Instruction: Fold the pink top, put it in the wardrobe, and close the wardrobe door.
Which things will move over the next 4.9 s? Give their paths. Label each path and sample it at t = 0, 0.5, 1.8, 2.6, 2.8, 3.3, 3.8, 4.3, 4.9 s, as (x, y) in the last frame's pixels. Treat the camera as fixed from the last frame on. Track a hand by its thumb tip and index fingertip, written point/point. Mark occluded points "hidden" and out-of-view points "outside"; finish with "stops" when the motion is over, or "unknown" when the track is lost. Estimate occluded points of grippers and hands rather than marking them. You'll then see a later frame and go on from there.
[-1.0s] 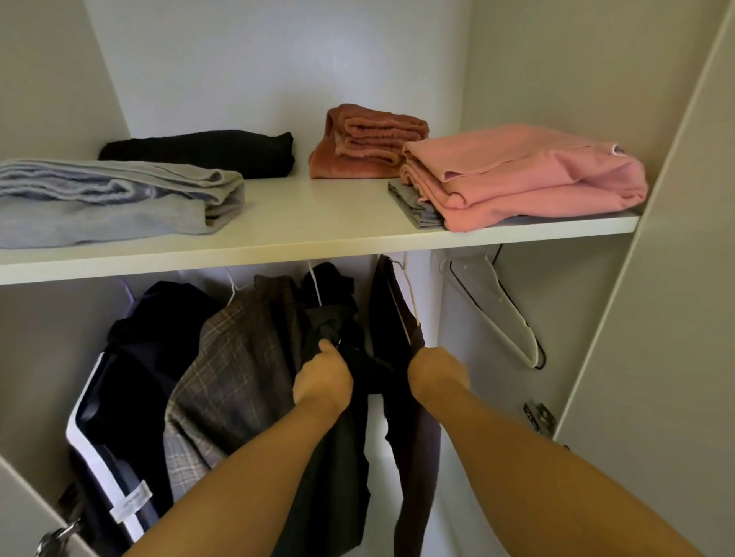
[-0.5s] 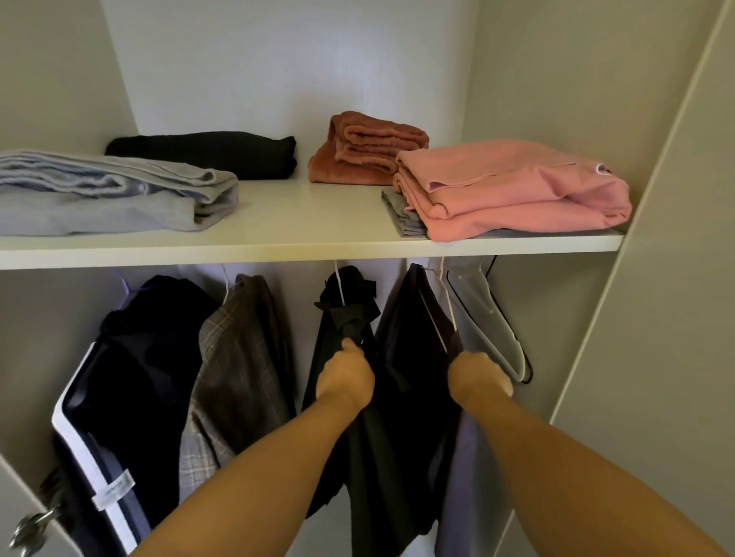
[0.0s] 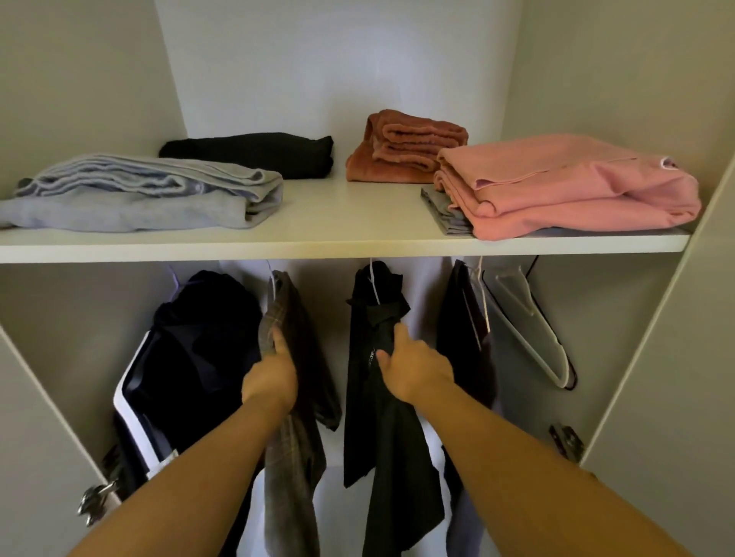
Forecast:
dark collared shirt on hanger: (390, 419) (368, 422) hidden (351, 468) stops
brown plaid jacket on hanger: (293, 408) (302, 430) (223, 443) (223, 443) hidden hidden hidden hidden hidden
white wardrobe door with black knob: (34, 471) (34, 471) hidden hidden outside (101, 179) (180, 219) stops
white wardrobe door with black knob: (683, 402) (683, 402) (683, 402) (683, 402) (683, 402) (683, 402) (683, 402) outside outside
left hand: (276, 378)/(270, 323) (306, 361)/(284, 323) unknown
right hand: (382, 350)/(396, 329) (379, 369)/(384, 346) outside (16, 288)/(41, 357) (260, 233)/(227, 265) (354, 261)/(328, 301) (554, 357)/(654, 325) unknown

